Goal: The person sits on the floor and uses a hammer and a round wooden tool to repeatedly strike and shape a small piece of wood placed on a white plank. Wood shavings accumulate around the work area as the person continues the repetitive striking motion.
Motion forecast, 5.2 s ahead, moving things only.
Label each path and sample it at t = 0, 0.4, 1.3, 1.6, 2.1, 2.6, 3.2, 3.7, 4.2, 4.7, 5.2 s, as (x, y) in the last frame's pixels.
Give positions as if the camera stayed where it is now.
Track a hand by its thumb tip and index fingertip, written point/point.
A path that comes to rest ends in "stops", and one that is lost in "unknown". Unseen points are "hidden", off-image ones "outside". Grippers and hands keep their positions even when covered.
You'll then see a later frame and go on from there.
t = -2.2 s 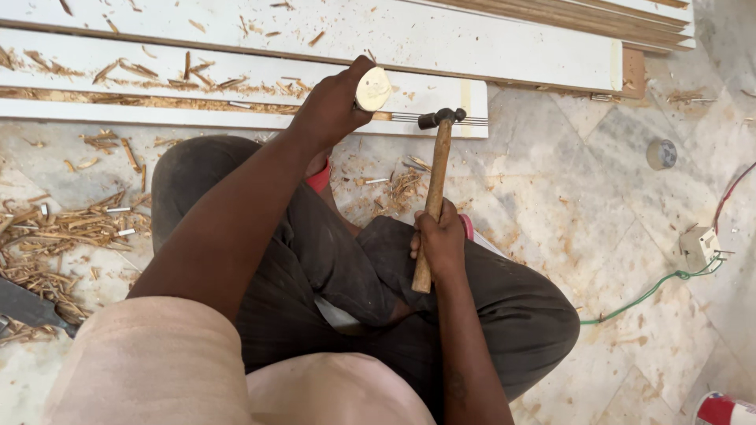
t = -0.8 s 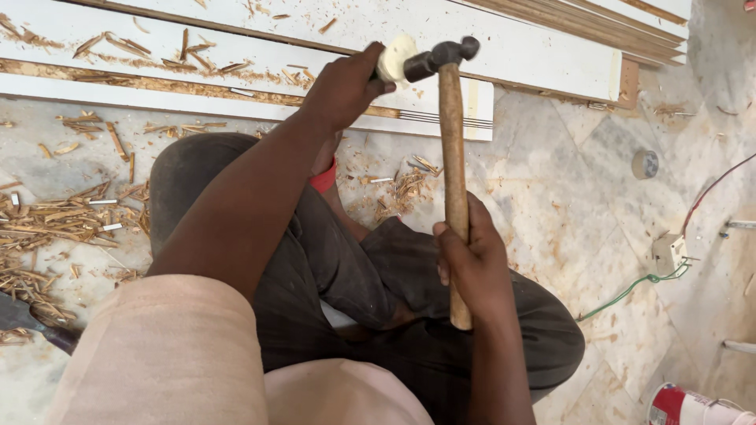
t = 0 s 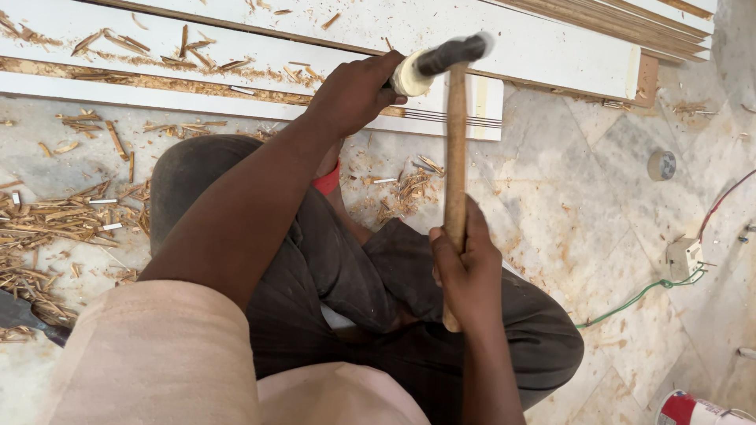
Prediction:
ball-peen hammer with wooden handle: (456, 171) (470, 178) (481, 177) (454, 167) (469, 127) (505, 158) (507, 145) (452, 212) (425, 227) (406, 229) (411, 228)
chisel with green handle and cream cap: (393, 84) (398, 79) (405, 94) (405, 92) (398, 52) (410, 73) (413, 80) (377, 59) (384, 63) (384, 81) (376, 110)
left hand: (404, 100)/(402, 64) (413, 95)/(412, 62) (408, 108)/(413, 74) (414, 107)/(416, 65) (415, 62)/(398, 39) (424, 90)/(416, 61) (425, 98)/(419, 66) (389, 49)/(374, 31) (411, 64)/(396, 28) (402, 99)/(414, 68) (396, 134)/(402, 113)
right hand: (434, 233)/(458, 192) (445, 241)/(461, 207) (455, 245)/(470, 210) (433, 224)/(460, 188) (453, 169)/(453, 148) (476, 212)/(490, 183) (460, 216)/(492, 184) (440, 228)/(438, 226) (425, 242)/(416, 242) (403, 248)/(402, 242) (411, 244)/(411, 241)

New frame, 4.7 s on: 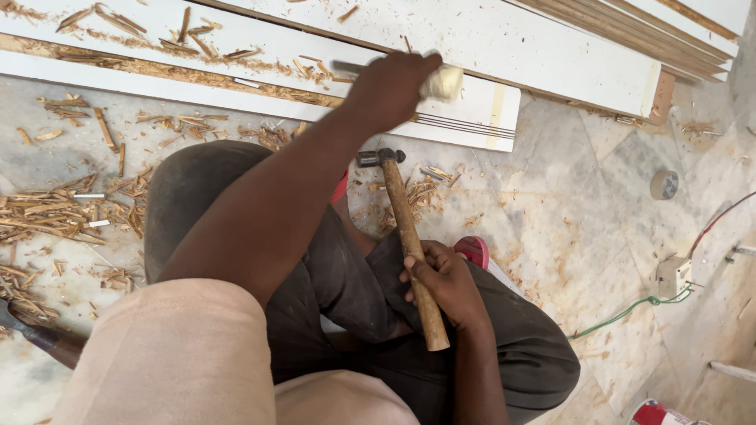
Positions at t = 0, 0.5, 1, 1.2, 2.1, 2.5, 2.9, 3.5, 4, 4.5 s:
ball-peen hammer with wooden handle: (410, 238) (416, 237) (410, 235) (411, 236) (407, 239) (407, 237) (407, 236) (469, 244) (516, 165) (488, 133)
chisel with green handle and cream cap: (402, 78) (389, 107) (443, 78) (426, 58) (403, 63) (404, 71) (403, 75) (395, 93) (394, 99) (394, 106)
left hand: (418, 99)/(436, 67) (407, 135)/(416, 113) (468, 101)/(458, 52) (449, 65)/(434, 26) (424, 71)/(403, 29) (426, 80)/(412, 42) (429, 83)/(411, 53) (421, 88)/(406, 74) (422, 100)/(415, 94) (421, 107)/(411, 106)
right hand: (407, 259)/(405, 251) (415, 256)/(413, 250) (413, 245)/(413, 227) (410, 244)/(413, 225) (406, 248)/(408, 226) (405, 247)/(407, 226) (406, 248)/(408, 226) (461, 259)/(457, 244) (514, 213)/(536, 168) (489, 167)/(470, 115)

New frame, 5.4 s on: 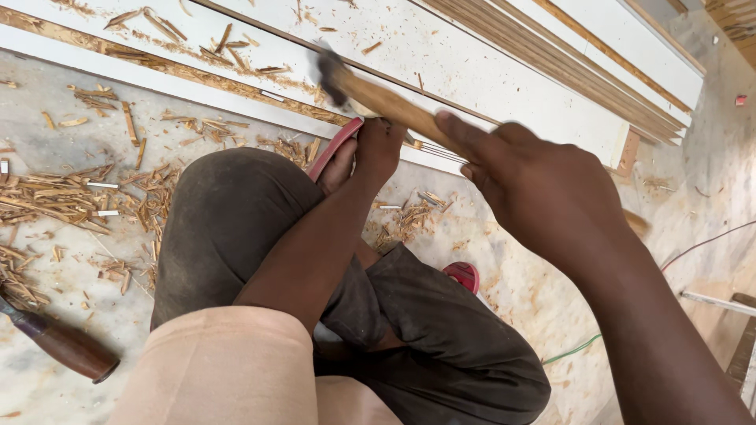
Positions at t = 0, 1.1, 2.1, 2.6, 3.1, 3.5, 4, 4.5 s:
ball-peen hammer with wooden handle: (461, 142) (461, 146) (479, 152) (498, 151) (475, 158) (467, 126) (461, 141) (433, 134)
right hand: (462, 168)/(437, 111) (470, 185)/(448, 125) (494, 175)/(455, 139) (494, 174)/(462, 126) (474, 180)/(448, 146) (477, 170)/(459, 109) (475, 188)/(460, 128) (451, 181)/(432, 121)

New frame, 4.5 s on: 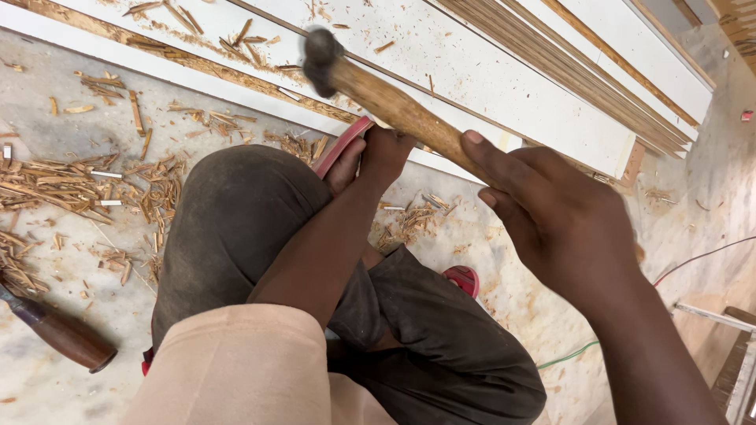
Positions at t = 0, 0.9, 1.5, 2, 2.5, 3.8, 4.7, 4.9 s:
ball-peen hammer with wooden handle: (461, 148) (460, 134) (478, 159) (482, 157) (488, 162) (399, 295) (379, 306) (379, 306)
chisel with green handle and cream cap: (390, 128) hidden hidden (399, 143) (385, 135) (397, 110) (443, 110) (440, 114)
left hand: (406, 137)/(401, 123) (420, 140)/(410, 129) (425, 137)/(408, 131) (426, 140)/(410, 132) (421, 142)/(403, 124) (407, 106)/(398, 105) (460, 120)/(453, 85) (457, 124)/(451, 93)
right hand: (474, 196)/(463, 135) (484, 190)/(466, 121) (501, 210)/(488, 150) (504, 205)/(479, 145) (510, 210)/(490, 155) (397, 286)/(386, 286) (397, 217)/(404, 198) (408, 217)/(419, 210)

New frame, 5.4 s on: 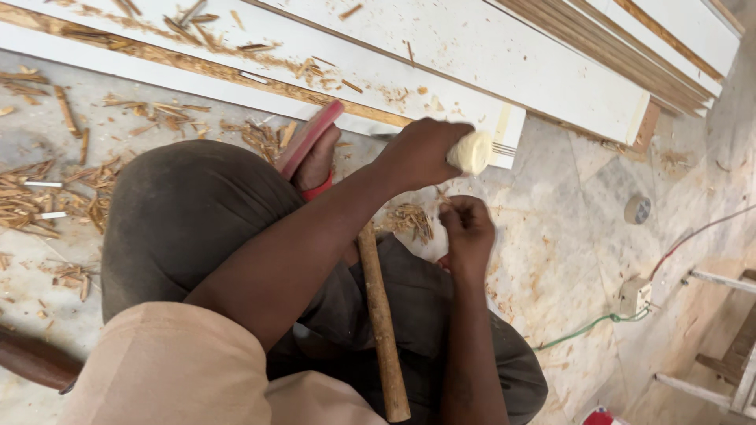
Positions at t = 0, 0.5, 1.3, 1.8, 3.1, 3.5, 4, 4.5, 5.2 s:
ball-peen hammer with wooden handle: (379, 307) (379, 307) (382, 315) (516, 238) (503, 200) (505, 199) (496, 225) (478, 221) (468, 222)
chisel with green handle and cream cap: (437, 146) (439, 189) (425, 173) (377, 114) (349, 94) (349, 97) (342, 104) (342, 96) (476, 104)
white plank with chiseled groove: (262, 61) (262, 61) (262, 61) (262, 61) (283, 52) (276, 45) (293, 51) stops
left hand: (465, 174)/(473, 133) (458, 217)/(468, 191) (433, 196)/(450, 186) (390, 141)/(390, 141) (373, 120)/(370, 116) (373, 123)/(371, 120) (365, 128)/(365, 119) (365, 122)/(367, 111) (477, 143)/(491, 99)
right hand: (446, 212)/(449, 209) (464, 221)/(469, 221) (368, 270)/(380, 236) (521, 228)/(498, 221) (478, 217)/(484, 197) (482, 213)/(484, 199) (479, 233)/(471, 232) (462, 222)/(446, 217) (451, 215)/(448, 210)

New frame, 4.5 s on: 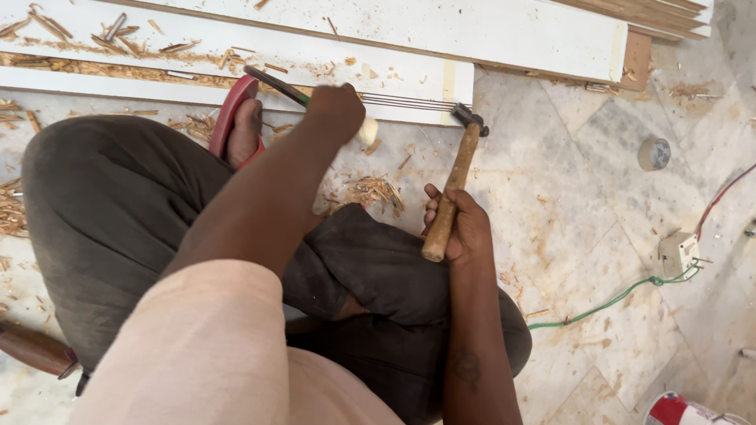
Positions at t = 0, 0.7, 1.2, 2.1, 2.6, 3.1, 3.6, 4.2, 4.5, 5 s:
ball-peen hammer with wooden handle: (456, 181) (449, 185) (446, 185) (446, 186) (444, 187) (444, 186) (448, 191) (487, 167) (470, 165) (483, 172)
chisel with green handle and cream cap: (317, 104) (430, 70) (440, 73) (433, 70) (437, 70) (433, 67) (429, 72) stops
left hand: (343, 121)/(345, 112) (442, 106)/(447, 62) (438, 99)/(446, 63) (427, 85)/(435, 56) (431, 87)/(440, 55) (433, 84)/(435, 60) (431, 90)/(437, 64) (430, 86)/(438, 64) (430, 89)/(436, 69) (429, 92)/(436, 70)
right hand: (449, 189)/(436, 190) (439, 186)/(438, 183) (436, 185)/(435, 182) (435, 186)/(434, 184) (435, 187)/(433, 184) (435, 187)/(433, 185) (435, 191)/(437, 188) (462, 196)/(467, 188) (444, 199)/(458, 176) (457, 206)/(463, 190)

